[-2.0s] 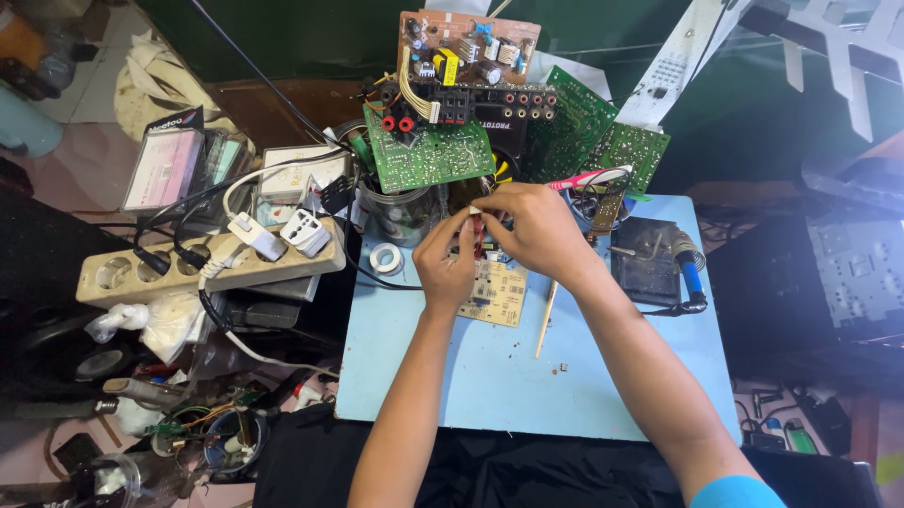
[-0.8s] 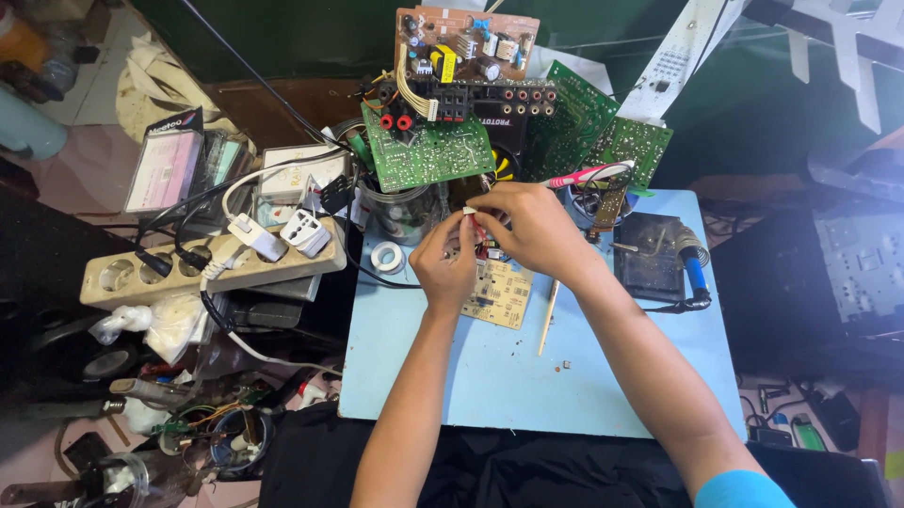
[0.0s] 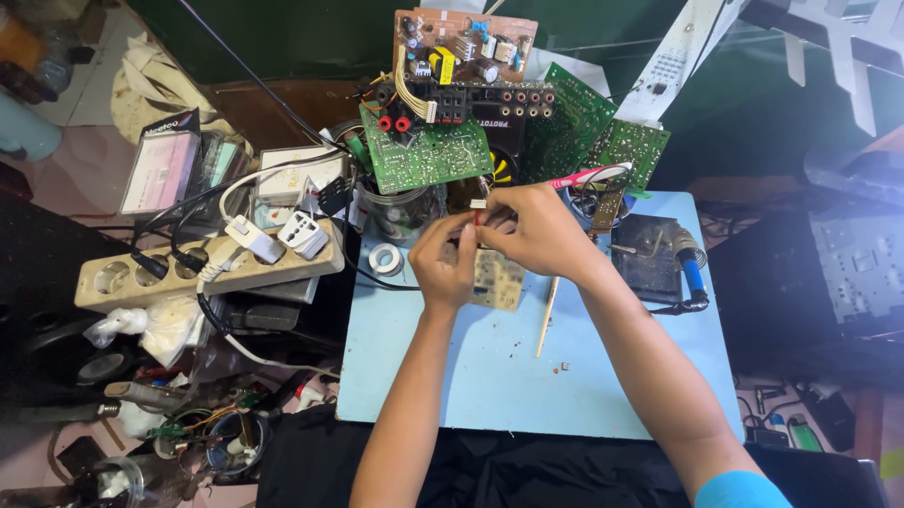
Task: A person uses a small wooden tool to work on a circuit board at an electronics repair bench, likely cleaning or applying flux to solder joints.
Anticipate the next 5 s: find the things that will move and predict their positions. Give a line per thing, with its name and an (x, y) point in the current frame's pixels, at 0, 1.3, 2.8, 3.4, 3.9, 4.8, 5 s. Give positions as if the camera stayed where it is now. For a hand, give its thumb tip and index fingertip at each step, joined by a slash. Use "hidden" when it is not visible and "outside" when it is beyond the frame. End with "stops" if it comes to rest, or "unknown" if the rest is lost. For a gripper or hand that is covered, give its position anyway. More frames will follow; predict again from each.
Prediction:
beige circuit board with red wires: (494, 275) (485, 252) (477, 285) (477, 331) (484, 315) stops
left hand: (469, 218)/(474, 211) (483, 230)/(479, 219) (483, 248)/(475, 235) (481, 288)/(473, 272) (491, 276)/(480, 261) stops
right hand: (481, 228)/(484, 220) (487, 210)/(475, 205) (459, 230)/(452, 200) (472, 288)/(471, 270) (489, 263)/(487, 254) stops

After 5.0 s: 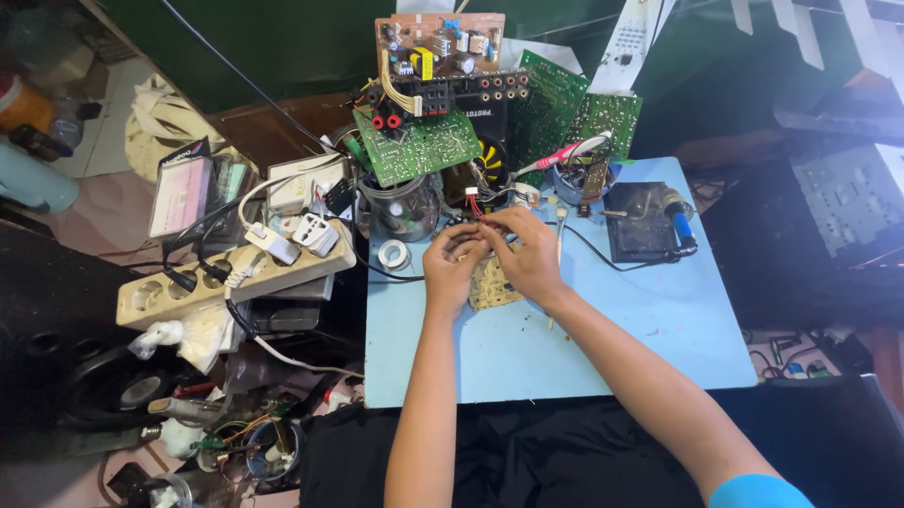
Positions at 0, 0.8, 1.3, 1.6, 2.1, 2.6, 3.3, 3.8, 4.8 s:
right hand: (482, 227)/(482, 219) (483, 230)/(482, 223) (485, 226)/(481, 221) (482, 228)/(478, 220) (483, 231)/(478, 220) (472, 238)/(478, 234) (481, 228)/(475, 223) (483, 224)/(479, 222) (474, 238)/(478, 241)

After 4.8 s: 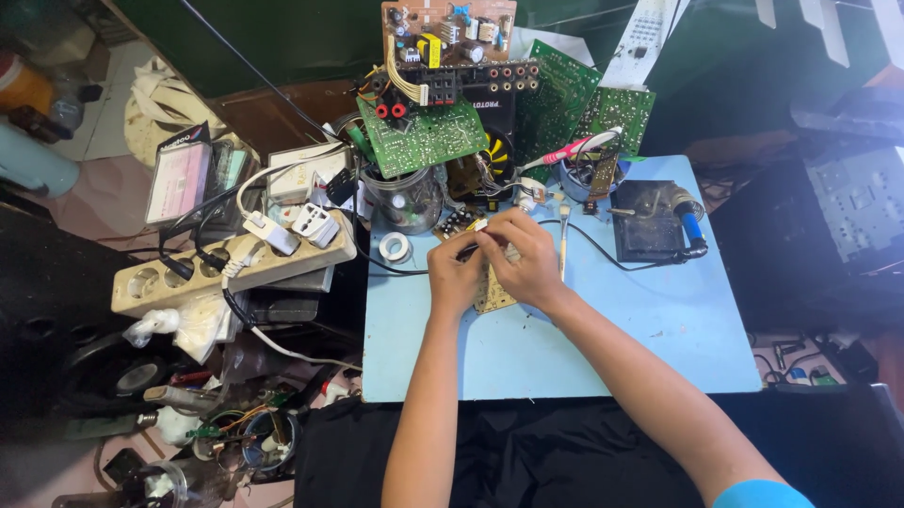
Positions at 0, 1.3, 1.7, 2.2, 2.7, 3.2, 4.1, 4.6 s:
beige circuit board with red wires: (493, 285) (502, 253) (487, 245) (481, 245) (487, 243) stops
thin wooden-handled brush: (562, 261) (562, 261) (549, 294) (505, 236) (555, 239) (582, 224) (567, 238) (555, 253)
left hand: (491, 239)/(493, 236) (478, 229)/(469, 227) (460, 225)/(449, 216) (454, 224)/(442, 217) (470, 233)/(449, 215) (470, 229)/(453, 216) (479, 230)/(458, 213) (469, 227)/(461, 221)
right hand: (477, 232)/(482, 235) (558, 253)/(565, 239) (552, 261)/(554, 259) (517, 238)/(510, 224) (507, 244)/(502, 241) (532, 222)/(527, 220) (525, 232)/(522, 229) (509, 241)/(509, 237)

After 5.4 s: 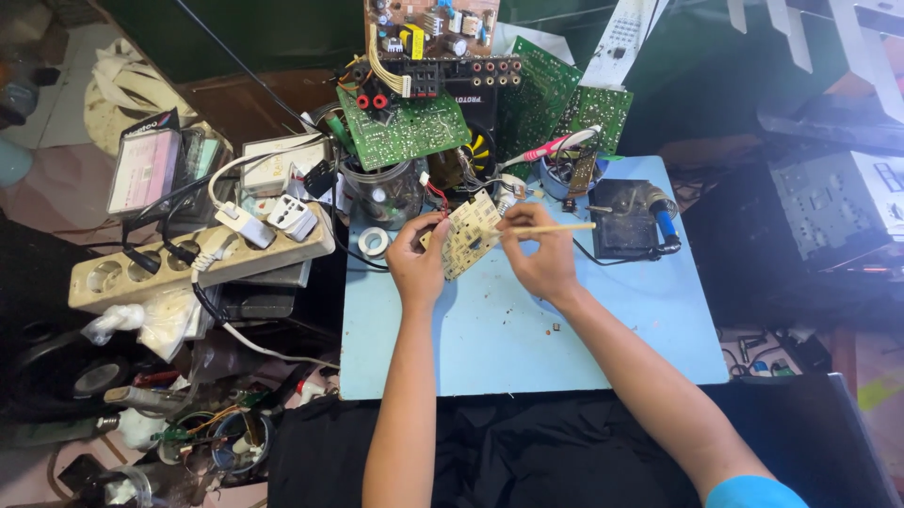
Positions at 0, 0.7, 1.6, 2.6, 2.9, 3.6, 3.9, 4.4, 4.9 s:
thin wooden-handled brush: (541, 230) (526, 249) (534, 234) (526, 243) (521, 246) (513, 251) (515, 247) (529, 240) (521, 249)
right hand: (503, 231)/(503, 219) (497, 243)/(487, 247) (499, 234)/(490, 233) (485, 243)/(486, 223) (490, 243)/(487, 229) (486, 255)/(482, 250) (489, 245)/(483, 240) (494, 232)/(492, 227) (488, 244)/(484, 239)

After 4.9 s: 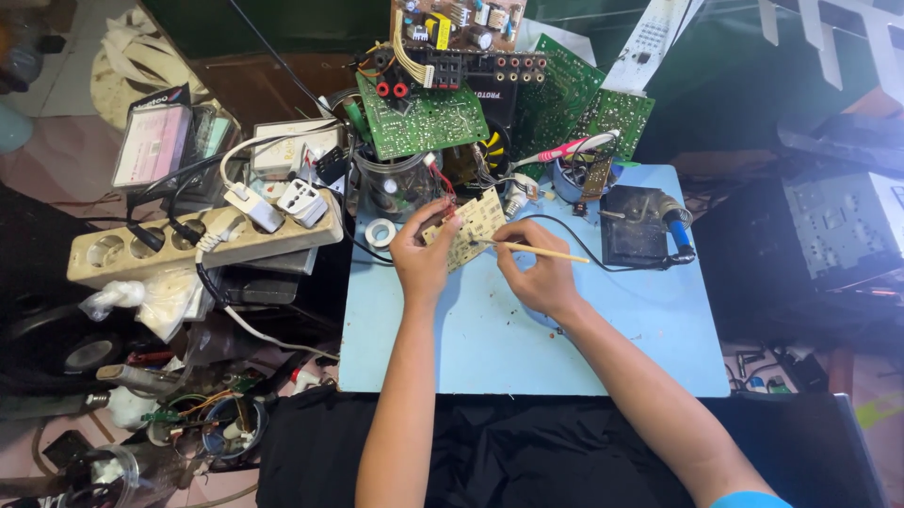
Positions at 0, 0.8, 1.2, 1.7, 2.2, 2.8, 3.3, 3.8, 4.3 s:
left hand: (464, 218)/(446, 203) (465, 219)/(455, 218) (466, 219)/(456, 218) (468, 221)/(458, 220) (475, 224)/(465, 223) (480, 226)/(469, 223) (480, 226)/(472, 225) (478, 226)/(472, 229) (467, 218)/(466, 203)
right hand: (501, 243)/(497, 237) (504, 246)/(499, 240) (513, 238)/(511, 229) (497, 241)/(495, 237) (508, 226)/(507, 228) (513, 225)/(510, 235) (510, 226)/(507, 236) stops

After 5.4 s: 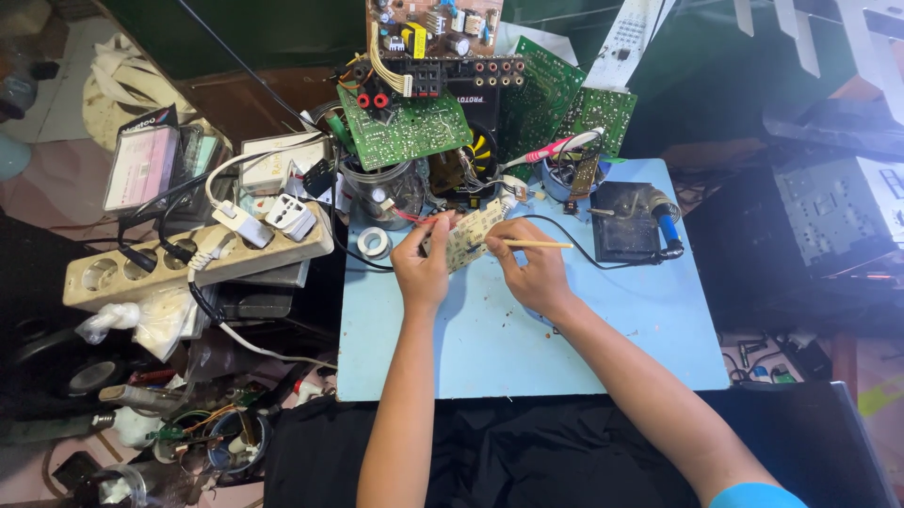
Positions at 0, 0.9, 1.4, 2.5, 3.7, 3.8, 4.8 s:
thin wooden-handled brush: (523, 244) (536, 239) (533, 237) (520, 247) (530, 251) (529, 247) (500, 239)
left hand: (447, 221)/(455, 215) (470, 227)/(454, 223) (467, 228)/(459, 231) (459, 227)/(457, 227) stops
right hand: (487, 236)/(489, 243) (502, 230)/(501, 228) (505, 230)/(500, 229) (497, 236)/(490, 238) (489, 241)/(482, 242) (494, 237)/(487, 235) (482, 237)/(482, 237)

